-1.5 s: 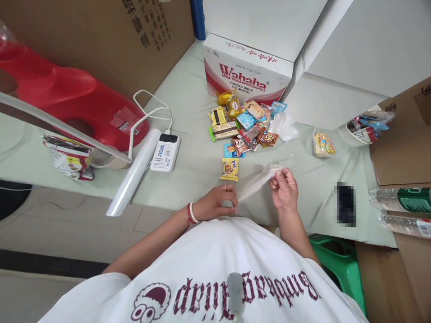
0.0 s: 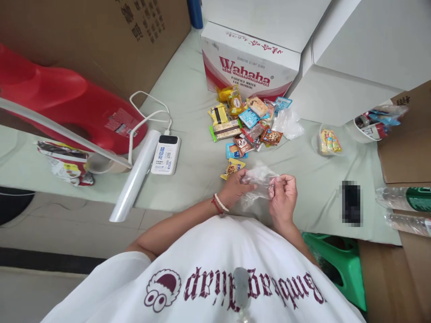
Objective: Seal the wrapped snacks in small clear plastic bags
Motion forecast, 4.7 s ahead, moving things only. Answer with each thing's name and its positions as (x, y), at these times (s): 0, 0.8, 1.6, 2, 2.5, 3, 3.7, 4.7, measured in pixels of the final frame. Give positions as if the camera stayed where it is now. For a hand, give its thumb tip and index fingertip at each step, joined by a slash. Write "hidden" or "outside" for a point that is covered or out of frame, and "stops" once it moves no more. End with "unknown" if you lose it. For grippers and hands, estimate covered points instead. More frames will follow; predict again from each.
clear plastic wrap sheet: (258, 186) (244, 195) (273, 192) (274, 196) (275, 196) (267, 203) (263, 197) (264, 191)
small red-brown snack packet: (272, 137) (272, 137) (272, 137) (272, 137) (272, 137) (232, 171) (261, 189) (264, 191)
yellow snack packet: (234, 168) (234, 168) (234, 168) (234, 168) (234, 168) (227, 178) (254, 190) (254, 191)
left hand: (262, 188)/(255, 179) (220, 193)/(214, 192) (240, 204)/(241, 209) (248, 195)/(253, 192) (252, 207)/(258, 193) (249, 210)/(256, 198) (242, 199)/(248, 181) (236, 180)/(229, 186)
right hand: (277, 177)/(277, 182) (267, 186)/(265, 182) (287, 194)/(289, 196) (286, 199)/(287, 203) (282, 156)/(285, 140) (240, 168)/(228, 162) (265, 194)/(259, 181) (287, 198)/(283, 197)

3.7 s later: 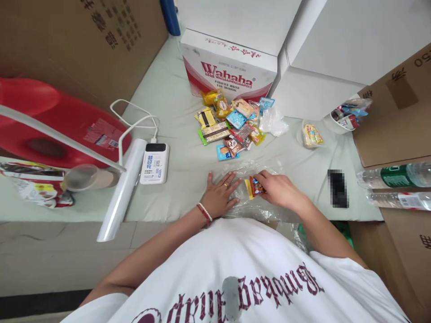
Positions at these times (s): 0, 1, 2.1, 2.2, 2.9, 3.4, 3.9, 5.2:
clear plastic wrap sheet: (259, 193) (259, 186) (251, 184) (251, 186) (264, 190) (264, 189) (251, 184) hidden
left hand: (238, 198)/(243, 180) (231, 180)/(224, 187) (243, 196)/(254, 192) (233, 189)/(244, 187) (255, 187)/(260, 188) (260, 190)/(252, 179) (247, 181)/(245, 178) (220, 187)/(221, 190)
right hand: (260, 190)/(253, 178) (282, 191)/(278, 191) (258, 191)/(247, 186) (258, 195)/(245, 189) (254, 209)/(250, 201) (273, 187)/(272, 183) (245, 204)/(246, 183) unknown

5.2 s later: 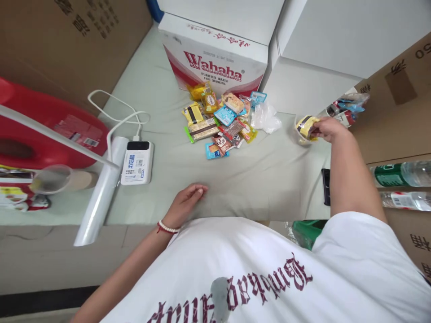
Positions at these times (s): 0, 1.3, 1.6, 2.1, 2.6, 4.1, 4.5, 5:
clear plastic wrap sheet: hidden (239, 166) (245, 180) (234, 170) (241, 174) (233, 171) (238, 170) (237, 167)
left hand: (205, 188)/(207, 190) (237, 174)/(234, 174) (234, 177)/(229, 181) (235, 171)/(230, 177) (236, 170)/(231, 178) (202, 165)/(206, 166) (207, 171)/(216, 172) (219, 180)/(218, 170)

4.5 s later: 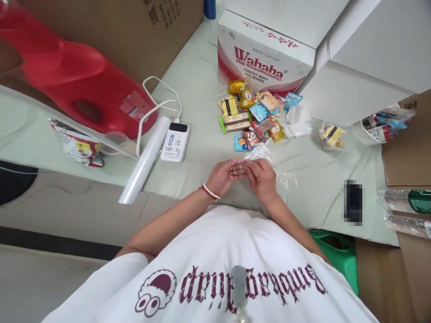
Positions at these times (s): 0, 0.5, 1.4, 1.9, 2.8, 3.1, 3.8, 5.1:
clear plastic wrap sheet: (266, 163) (265, 161) (264, 162) (261, 160) (252, 166) (252, 158) (253, 167) (247, 174)
left hand: (237, 159)/(244, 162) (248, 170)/(246, 161) (244, 169)/(242, 164) (243, 164)/(239, 166) (254, 174)/(249, 167) (238, 156)/(235, 161) (246, 157)/(240, 169) (226, 155)/(227, 165)
right hand: (246, 167)/(241, 165) (245, 169)/(244, 166) (249, 164)/(248, 166) (248, 173)/(246, 166) (250, 168)/(252, 171) (268, 163)/(268, 166) (270, 164)/(274, 167) (272, 176)/(276, 177)

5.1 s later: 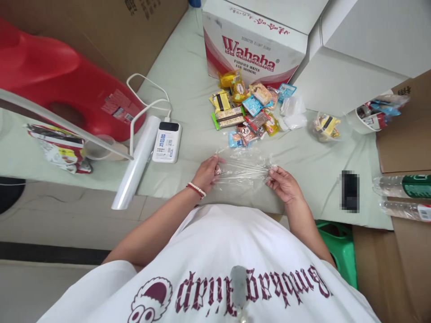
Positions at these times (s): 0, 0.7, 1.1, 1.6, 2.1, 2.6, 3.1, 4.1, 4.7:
clear plastic wrap sheet: (244, 170) (251, 170) (252, 176) (250, 180) (250, 179) (248, 179) (244, 177) (244, 168) (247, 176)
white and dark snack packet: hidden (258, 123) (259, 124) (262, 157) (247, 179) (247, 179) hidden hidden hidden
red-edged snack packet: hidden hidden hidden (259, 119) (266, 122) (258, 155) (246, 177) (252, 176) (245, 177)
left hand: (221, 152)/(223, 163) (233, 183)/(239, 168) (233, 193)/(237, 174) (234, 195)/(233, 168) (223, 185)/(227, 168) (227, 190)/(227, 168) (213, 205)/(222, 204) (234, 182)/(248, 177) (231, 184)/(245, 180)
right hand: (269, 171)/(273, 172) (276, 182)/(279, 180) (266, 139)/(260, 134) (272, 157)/(269, 157) (268, 134)/(263, 124) (264, 159)/(263, 160) (266, 208)/(261, 199) (247, 156)/(241, 141) (253, 183)/(246, 182)

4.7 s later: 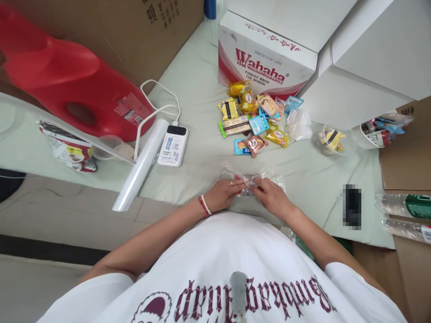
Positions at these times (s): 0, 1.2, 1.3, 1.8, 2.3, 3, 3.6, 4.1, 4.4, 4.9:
clear plastic wrap sheet: (250, 184) (251, 189) (251, 190) (250, 190) (247, 192) (264, 185) (276, 177) (320, 151) (347, 134) (347, 134)
white and dark snack packet: hidden hidden hidden hidden hidden hidden (274, 175) (299, 161) (315, 152) (345, 135)
red-edged snack packet: (248, 185) (250, 187) (249, 188) (249, 189) (244, 191) (260, 186) (272, 178) (296, 164) (313, 155) (343, 138)
folded clear plastic wrap: hidden hidden hidden hidden hidden hidden hidden (306, 120) (305, 120) (265, 171)
left hand: (233, 192)/(248, 189) (233, 191)/(241, 185) (232, 193)/(244, 190) (230, 195)/(232, 180) (221, 199)/(222, 200) (254, 185)/(253, 177) (253, 171)/(250, 168) (212, 185)/(207, 183) (208, 186)/(202, 185) (265, 170)/(259, 174)
right hand: (256, 192)/(248, 191) (263, 179)/(251, 168) (259, 174)/(242, 161) (284, 193)/(277, 197) (248, 195)/(240, 196) (268, 183)/(266, 182) (275, 187)/(276, 174) unknown

